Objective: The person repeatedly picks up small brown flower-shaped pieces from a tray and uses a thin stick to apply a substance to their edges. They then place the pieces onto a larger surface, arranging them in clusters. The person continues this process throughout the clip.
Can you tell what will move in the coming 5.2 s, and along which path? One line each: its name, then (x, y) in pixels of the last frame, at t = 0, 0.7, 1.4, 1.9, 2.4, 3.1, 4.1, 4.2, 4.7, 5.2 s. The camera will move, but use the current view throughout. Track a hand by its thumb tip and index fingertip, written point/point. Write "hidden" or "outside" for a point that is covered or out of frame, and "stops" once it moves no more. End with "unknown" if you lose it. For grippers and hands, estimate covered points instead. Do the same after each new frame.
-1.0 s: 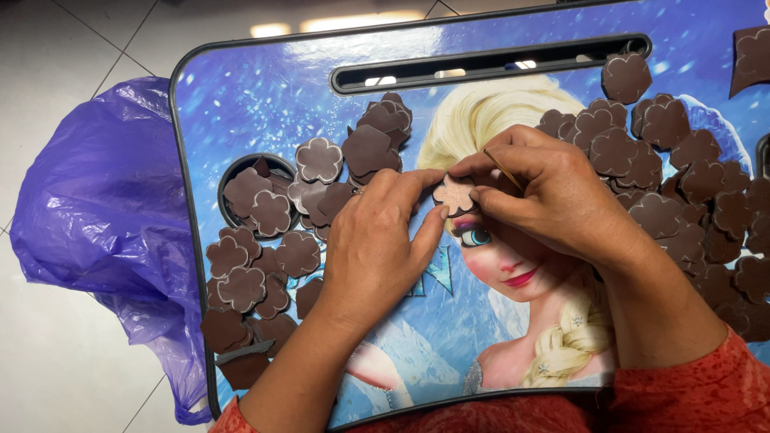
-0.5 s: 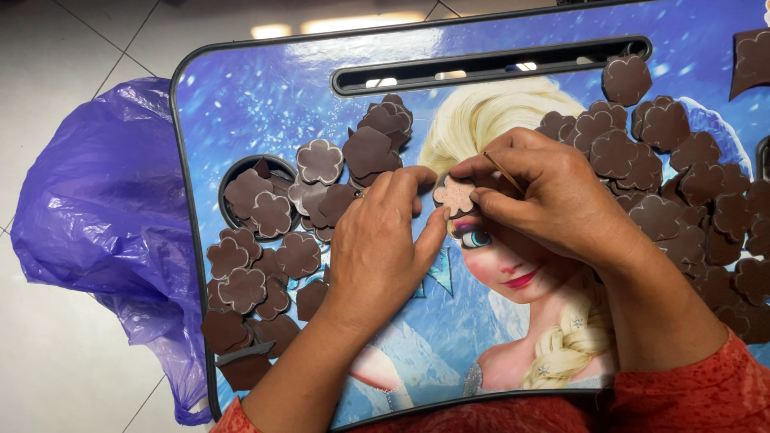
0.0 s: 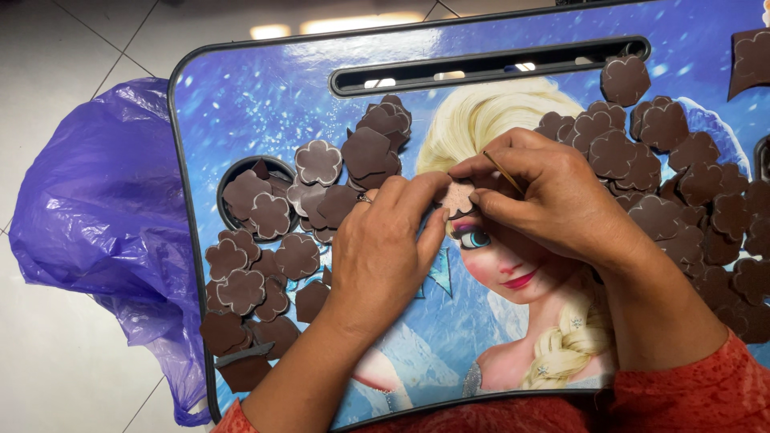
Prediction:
thin stick: (503, 171) (503, 165) (500, 171) (498, 179) (496, 189) (475, 215) (497, 192) (500, 180) (495, 180) (504, 173)
small dark brown piece: (455, 203) (457, 199) (455, 199) (453, 194) (447, 192) (447, 188) (446, 192) (445, 192) (445, 193) (449, 188)
left hand: (444, 213)/(442, 185) (446, 214)/(441, 184) (447, 214)/(441, 177) (462, 232)/(452, 185) (443, 242)/(445, 227) (440, 248)/(434, 254) (443, 248)/(443, 219) (446, 245)/(443, 201) (448, 244)/(442, 212) (471, 243)/(449, 183)
right hand: (481, 196)/(460, 169) (482, 207)/(468, 167) (479, 209)/(465, 171) (516, 151)/(493, 152) (473, 187)/(465, 187) (443, 212)/(445, 201) (464, 188)/(459, 188) (469, 177)/(463, 180) (467, 177)/(464, 179) (479, 167)/(478, 171)

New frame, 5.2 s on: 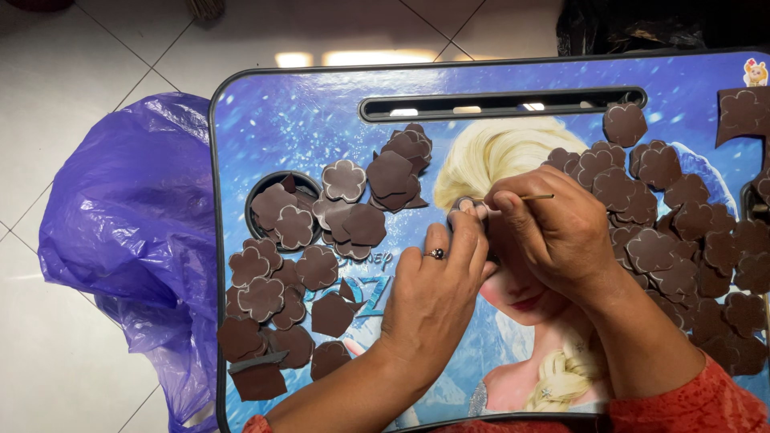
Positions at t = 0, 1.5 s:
right hand: (498, 194)/(497, 197) (509, 203)/(513, 207)

